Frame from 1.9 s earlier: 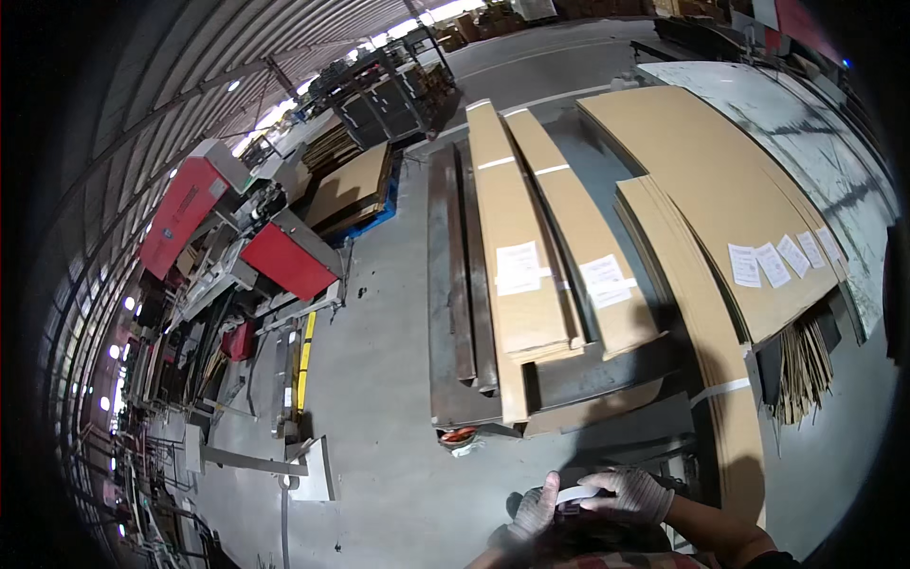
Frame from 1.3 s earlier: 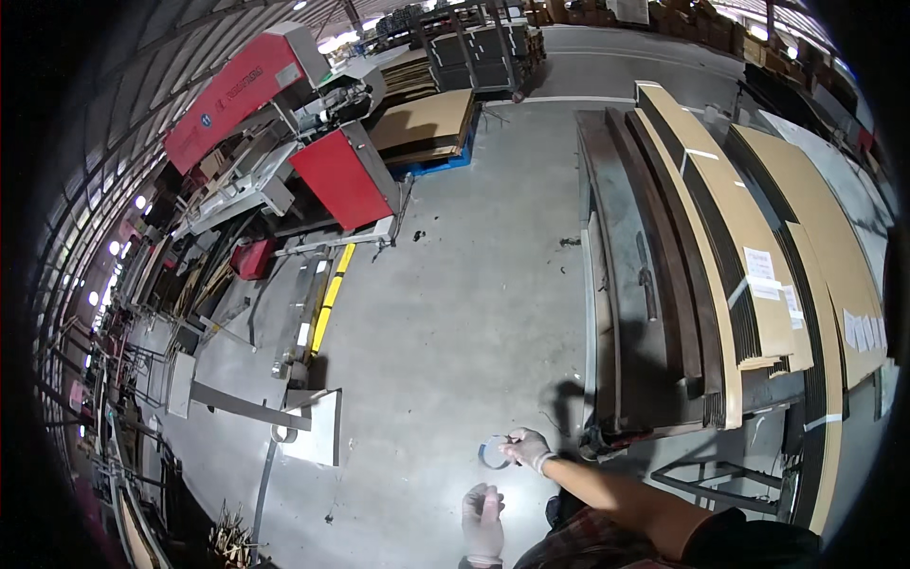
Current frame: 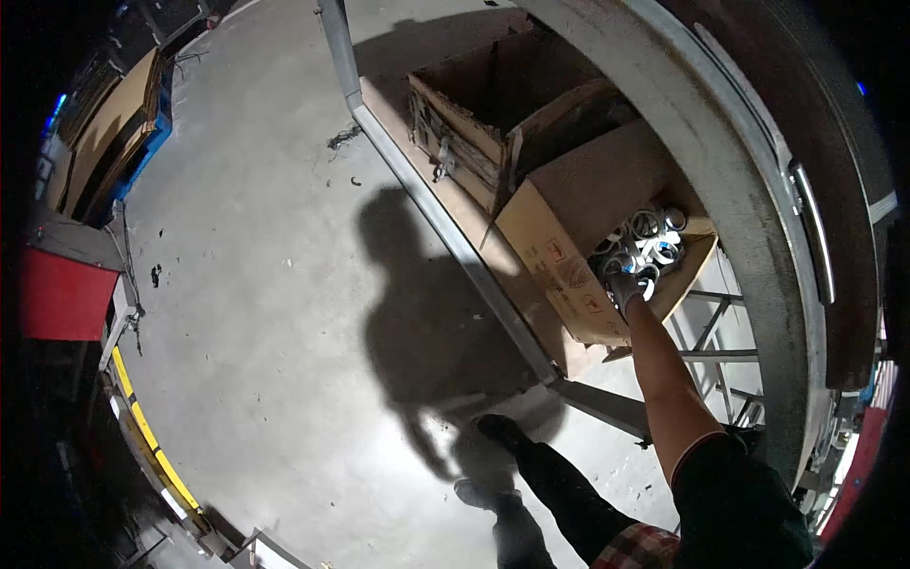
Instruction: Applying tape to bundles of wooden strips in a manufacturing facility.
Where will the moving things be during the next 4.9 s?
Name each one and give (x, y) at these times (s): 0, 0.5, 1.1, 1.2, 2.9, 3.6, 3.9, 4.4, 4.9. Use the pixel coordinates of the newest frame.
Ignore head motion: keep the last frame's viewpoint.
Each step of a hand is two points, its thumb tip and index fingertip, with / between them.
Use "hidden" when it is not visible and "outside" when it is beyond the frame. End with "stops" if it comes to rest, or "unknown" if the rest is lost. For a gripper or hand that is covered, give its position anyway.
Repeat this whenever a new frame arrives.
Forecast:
white tape roll with blue-printed core: hidden hidden hidden hidden (701, 317) hidden hidden hidden (754, 342)
open cardboard box of tape rolls: (604, 242) (604, 242) (604, 242) (604, 242) (604, 242) (647, 292) (631, 299) (653, 295) (679, 290)
left hand: outside (497, 564)/(500, 561) outside unknown
right hand: (608, 285)/(609, 285) (641, 247)/(645, 249) unknown

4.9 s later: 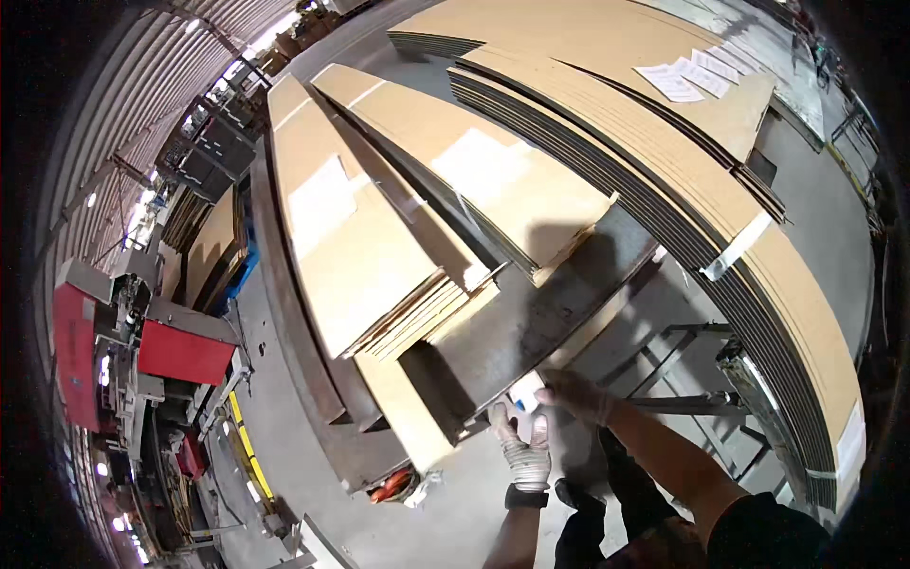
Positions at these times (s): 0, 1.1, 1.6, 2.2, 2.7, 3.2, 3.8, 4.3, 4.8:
white tape roll with blue-printed core: (526, 394) (659, 513) outside (761, 516) (775, 155) (781, 186) (751, 238) (727, 312) (628, 366)
bundle of long tan strips with label: (725, 235) (725, 235) (725, 235) (725, 235) (725, 235) (696, 224) (695, 233) (696, 241) (692, 225)
left hand: (545, 418)/(514, 405) outside/(621, 497) outside outside (631, 351)/(626, 369) (665, 273)/(671, 289) (619, 353)/(618, 370) (646, 317)/(639, 314) (662, 334)/(659, 355)
right hand: (538, 397)/(533, 388) (712, 501)/(684, 510) outside outside (791, 198)/(785, 201) (738, 324)/(725, 282) (747, 329)/(735, 310) (733, 309)/(723, 282) (733, 312)/(729, 266)

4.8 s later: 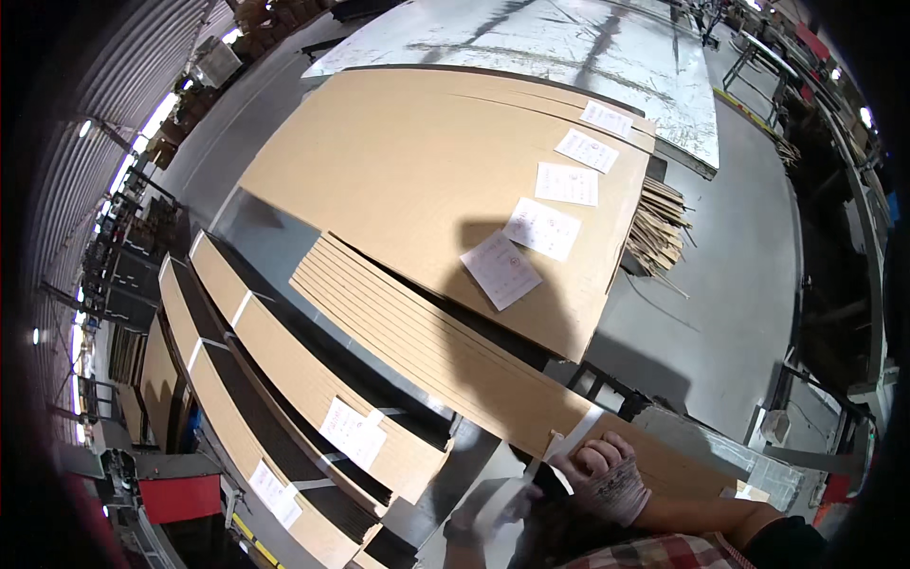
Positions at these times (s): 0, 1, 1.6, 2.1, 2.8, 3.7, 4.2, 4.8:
white tape roll with blue-printed core: (503, 508) (625, 396) hidden hidden (623, 376) hidden hidden hidden
bundle of long tan strips with label: (533, 413) (539, 401) (585, 431) (652, 475) (652, 472) (667, 499) (698, 495) outside
left hand: (525, 483)/(530, 488) (567, 432)/(562, 427) (615, 460)/(586, 436) (568, 436)/(549, 423) (558, 473)/(560, 480) (564, 450)/(554, 429) (594, 419)/(599, 398) outside/(463, 556)
right hand: (572, 476)/(558, 460) (593, 480)/(600, 410) (614, 437)/(629, 407) (584, 429)/(589, 387) (623, 384)/(616, 378) (603, 456)/(592, 449) (793, 411)/(791, 404) (789, 534)/(785, 514)

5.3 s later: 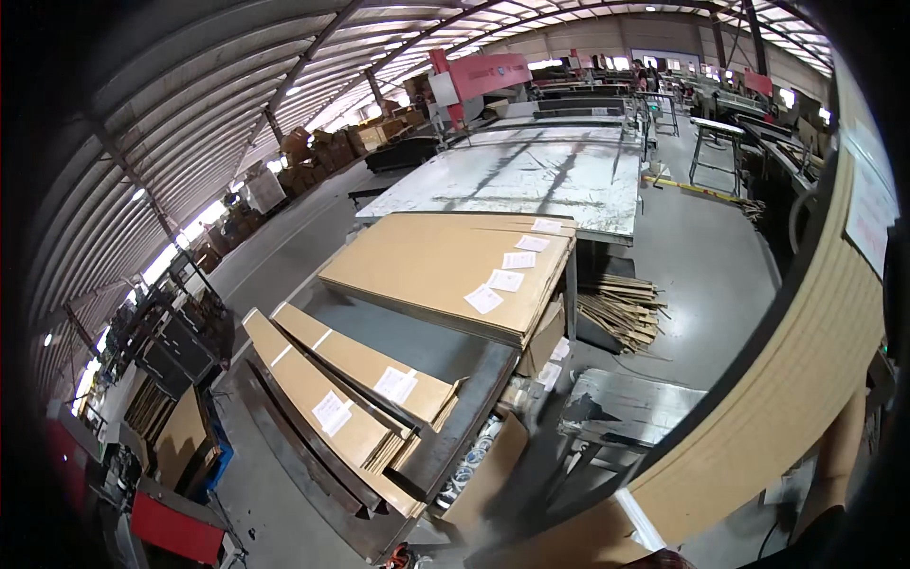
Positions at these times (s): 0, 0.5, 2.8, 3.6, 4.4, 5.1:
white tape roll with blue-printed core: hidden hidden (628, 326) (575, 345) (571, 304) (578, 314)
bundle of long tan strips with label: (768, 405) (507, 494) (388, 317) stops
bundle of long tan strips with label: (415, 284) (415, 284) (419, 290) (435, 301) (453, 290) (453, 324)
left hand: (464, 531)/(469, 509) (475, 534)/(466, 509) (516, 306)/(495, 303) (509, 309)/(473, 300) (582, 323)/(559, 325) (540, 387)/(556, 390)
right hand: (857, 272)/(835, 246) (548, 552)/(518, 494) (620, 342)/(620, 340) (555, 349)/(553, 353) (585, 315)/(560, 315) (567, 352)/(563, 335)

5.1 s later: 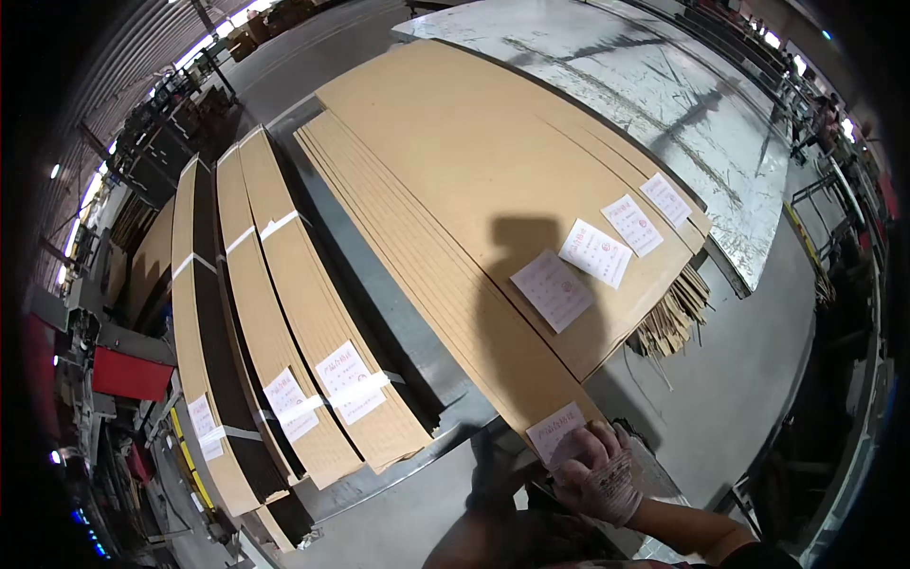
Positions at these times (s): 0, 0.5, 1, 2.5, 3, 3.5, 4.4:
white tape roll with blue-printed core: (620, 438) (625, 402) hidden hidden hidden (624, 508) (577, 478)
bundle of long tan strips with label: (427, 292) (431, 283) (507, 375) (542, 415) (603, 480) (629, 485) (629, 485)
left hand: (508, 446)/(529, 443) (557, 445)/(543, 436) (576, 484)/(549, 460) (541, 434)/(524, 433) (538, 458)/(532, 443) (573, 532)/(553, 538) (540, 480)/(541, 470)
right hand: (562, 485)/(575, 466) (611, 432)/(614, 418) (598, 436)/(608, 423) (598, 436)/(594, 427) (578, 425)/(594, 419) (636, 502)/(601, 490) (568, 506)/(607, 454)

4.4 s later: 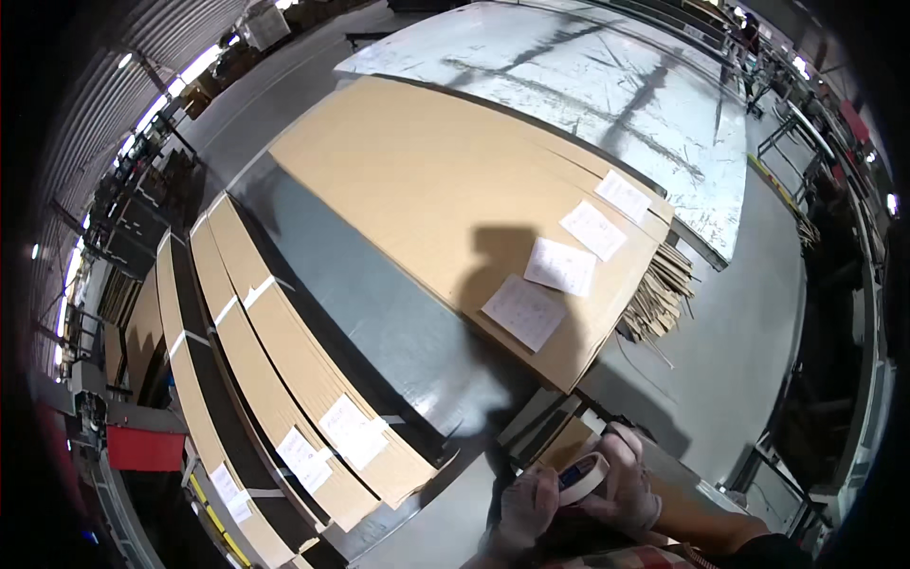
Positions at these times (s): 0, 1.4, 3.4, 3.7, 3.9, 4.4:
white tape roll with blue-printed core: (580, 479) hidden hidden (576, 497) (620, 380) (634, 369)
bundle of long tan strips with label: (661, 505) outside (230, 375) (223, 350) (213, 362) (213, 362)
left hand: (547, 486)/(547, 476) outside (270, 419)/(270, 389) (228, 371)/(210, 352) (427, 384)/(436, 358) (563, 282)/(557, 277)
right hand: (575, 507)/(601, 455) outside outside (571, 504)/(562, 492) (584, 368)/(602, 355) (558, 340)/(560, 333)

